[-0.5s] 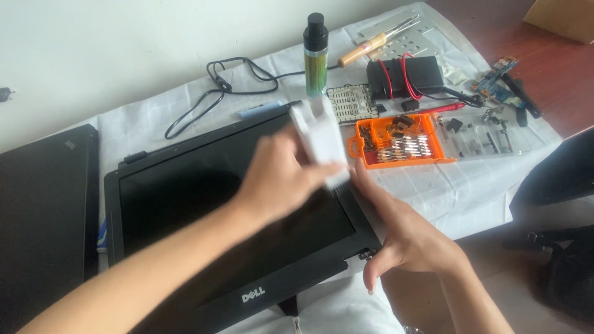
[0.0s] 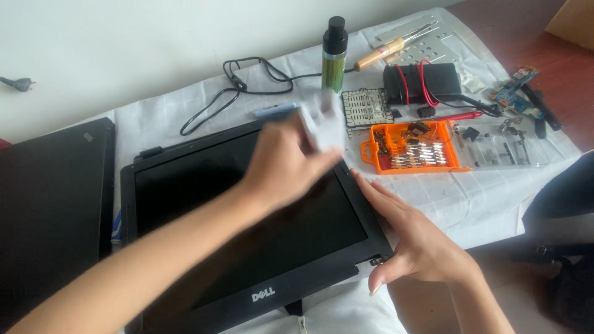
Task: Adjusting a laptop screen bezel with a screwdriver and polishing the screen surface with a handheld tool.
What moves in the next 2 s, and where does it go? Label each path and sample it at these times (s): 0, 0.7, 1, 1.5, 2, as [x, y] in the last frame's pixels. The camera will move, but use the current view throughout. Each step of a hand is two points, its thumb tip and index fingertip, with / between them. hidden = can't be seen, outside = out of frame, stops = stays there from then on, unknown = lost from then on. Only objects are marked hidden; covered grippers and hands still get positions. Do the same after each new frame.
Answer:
white handheld cleaning brush: [322, 123] [247, 292] outside [85, 287] [93, 144]
left hand: [340, 145]/[334, 130] [247, 333]/[264, 304] outside [112, 324]/[125, 295] [118, 162]/[100, 135]
right hand: [376, 281]/[356, 175] [368, 281]/[348, 192] [374, 271]/[354, 190] [377, 262]/[358, 186] [378, 262]/[362, 188]

